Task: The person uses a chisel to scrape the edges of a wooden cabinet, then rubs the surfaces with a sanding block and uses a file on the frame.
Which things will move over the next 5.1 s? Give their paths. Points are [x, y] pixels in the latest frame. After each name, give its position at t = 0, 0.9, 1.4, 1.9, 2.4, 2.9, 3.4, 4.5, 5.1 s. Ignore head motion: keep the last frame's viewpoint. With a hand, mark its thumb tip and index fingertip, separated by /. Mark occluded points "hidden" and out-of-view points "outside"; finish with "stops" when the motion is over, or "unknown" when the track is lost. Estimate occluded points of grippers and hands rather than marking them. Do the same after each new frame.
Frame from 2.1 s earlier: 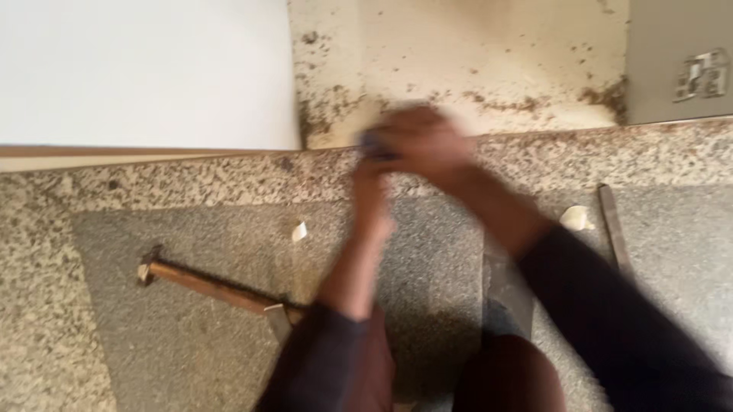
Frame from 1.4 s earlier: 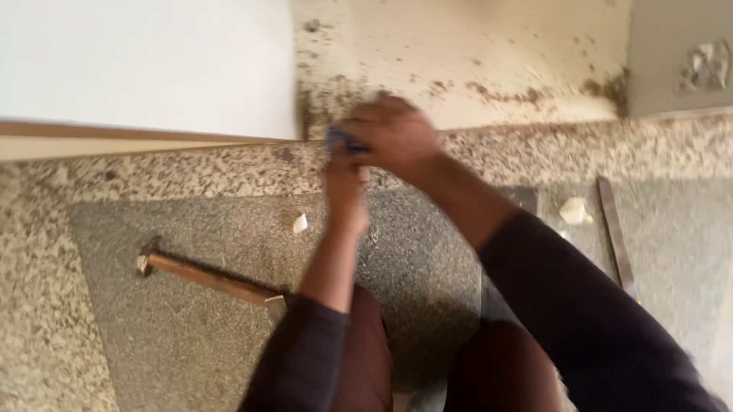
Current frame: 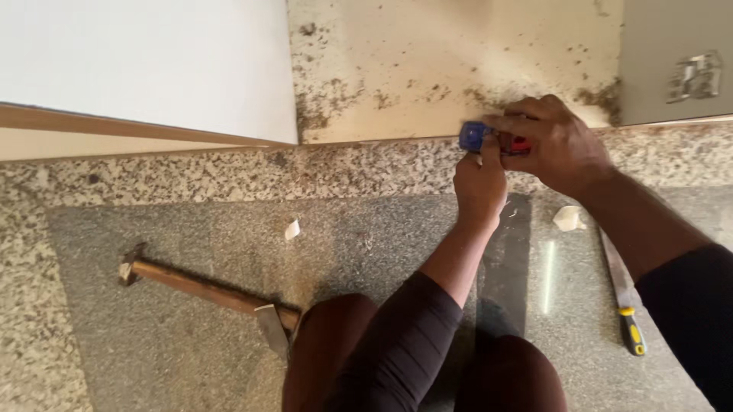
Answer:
small blue and red hand plane: [499, 141] [403, 139] [401, 139] [399, 137] [432, 131] [379, 235] [402, 178] [496, 188] [476, 146]
left hand: [456, 147]/[473, 164] [401, 145]/[420, 157] [393, 141]/[415, 148] [392, 140]/[410, 158] [402, 150]/[411, 163] [388, 213]/[383, 206] [405, 207]/[397, 156] [489, 195]/[490, 169] [467, 165]/[471, 122]
right hand: [470, 159]/[461, 122] [413, 170]/[405, 127] [406, 171]/[395, 126] [404, 162]/[394, 120] [425, 151]/[430, 111] [405, 190]/[392, 192] [426, 158]/[411, 174] [521, 176]/[503, 187] [495, 142]/[474, 157]

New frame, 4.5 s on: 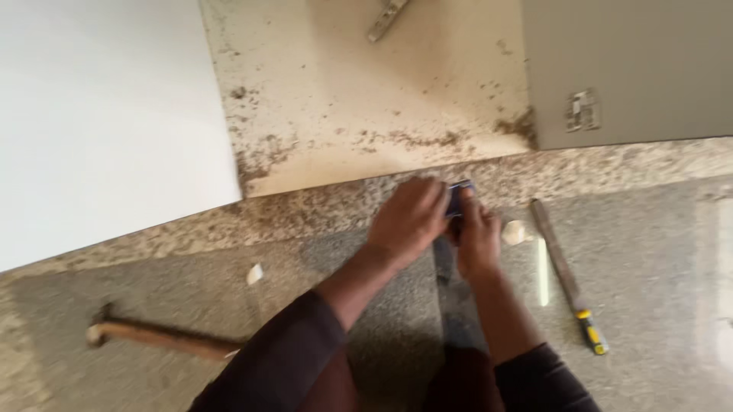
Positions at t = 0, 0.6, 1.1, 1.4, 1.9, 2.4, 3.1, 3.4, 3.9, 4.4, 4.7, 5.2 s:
small blue and red hand plane: [446, 203] [422, 165] [456, 150] [403, 159] [381, 162] [354, 163] [386, 152] [440, 141] [490, 141] [549, 142] [442, 162] [422, 158]
left hand: [440, 210]/[437, 186] [417, 184]/[412, 144] [443, 171]/[441, 130] [429, 173]/[427, 133] [412, 177]/[420, 140] [382, 179]/[388, 137] [396, 169]/[401, 132] [437, 164]/[446, 126] [486, 162]/[498, 124] [531, 160]/[548, 125] [459, 169]/[469, 133] [443, 173]/[452, 138]
right hand: [467, 189]/[453, 201] [439, 160]/[423, 175] [470, 143]/[451, 163] [440, 149]/[421, 170] [423, 154]/[406, 180] [392, 148]/[373, 171] [414, 144]/[399, 168] [455, 140]/[441, 168] [515, 137]/[490, 157] [560, 133]/[533, 161] [479, 145]/[460, 164] [457, 148]/[440, 172]

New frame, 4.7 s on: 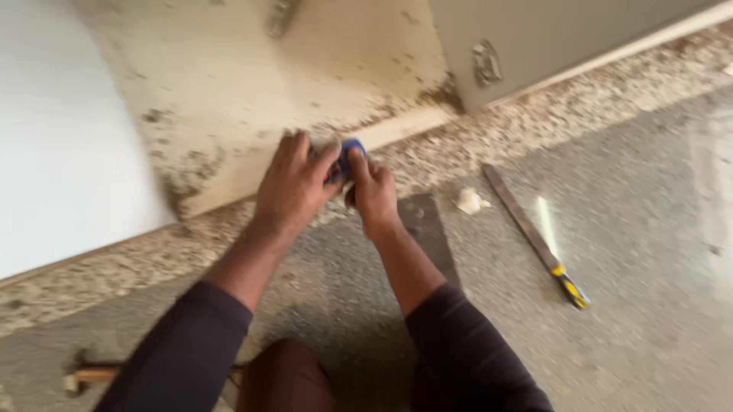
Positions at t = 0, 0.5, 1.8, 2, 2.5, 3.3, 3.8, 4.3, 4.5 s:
small blue and red hand plane: [336, 167] [312, 169] [291, 179] [419, 121] [412, 114] [415, 117] [416, 122] [284, 269] [305, 277]
left hand: [354, 171]/[350, 134] [337, 179]/[331, 143] [322, 185]/[313, 151] [412, 146]/[409, 111] [408, 145]/[409, 106] [414, 129]/[420, 99] [415, 136]/[419, 104] [273, 246]/[290, 237] [306, 264]/[288, 237]
right hand: [367, 143]/[357, 165] [347, 150]/[339, 177] [329, 161]/[325, 184] [433, 113]/[418, 142] [427, 115]/[414, 147] [429, 109]/[415, 135] [426, 113]/[410, 139] [368, 188]/[387, 155] [367, 176]/[388, 121]

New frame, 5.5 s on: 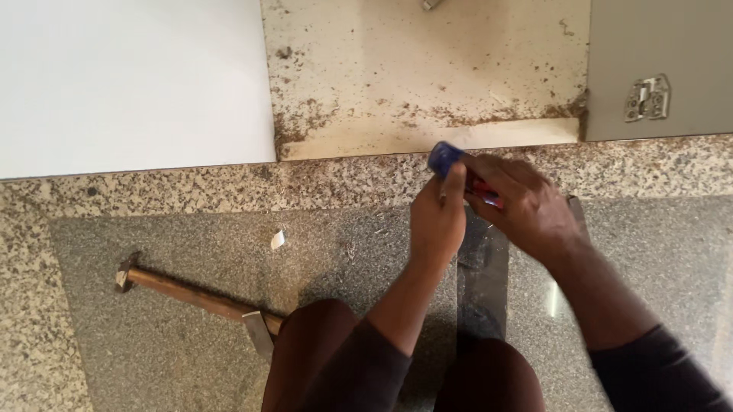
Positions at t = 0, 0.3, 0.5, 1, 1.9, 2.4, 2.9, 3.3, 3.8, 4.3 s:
small blue and red hand plane: [467, 180] [467, 152] [448, 161] [437, 163] [416, 205] [478, 246] [475, 250] [475, 242] [475, 244] [466, 234]
left hand: [456, 174]/[465, 190] [460, 154]/[474, 184] [428, 161]/[446, 181] [421, 174]/[433, 187] [375, 187]/[373, 192] [481, 185]/[460, 131] [473, 191]/[450, 137] [392, 184]/[362, 138] [314, 266]/[286, 234] [247, 315]/[196, 313]
right hand: [476, 198]/[475, 162] [474, 179]/[465, 138] [435, 180]/[422, 150] [419, 177]/[398, 163] [406, 220]/[411, 193] [467, 258]/[480, 236] [462, 262]/[482, 230] [459, 263]/[486, 227] [462, 260]/[480, 228] [469, 264]/[491, 223]

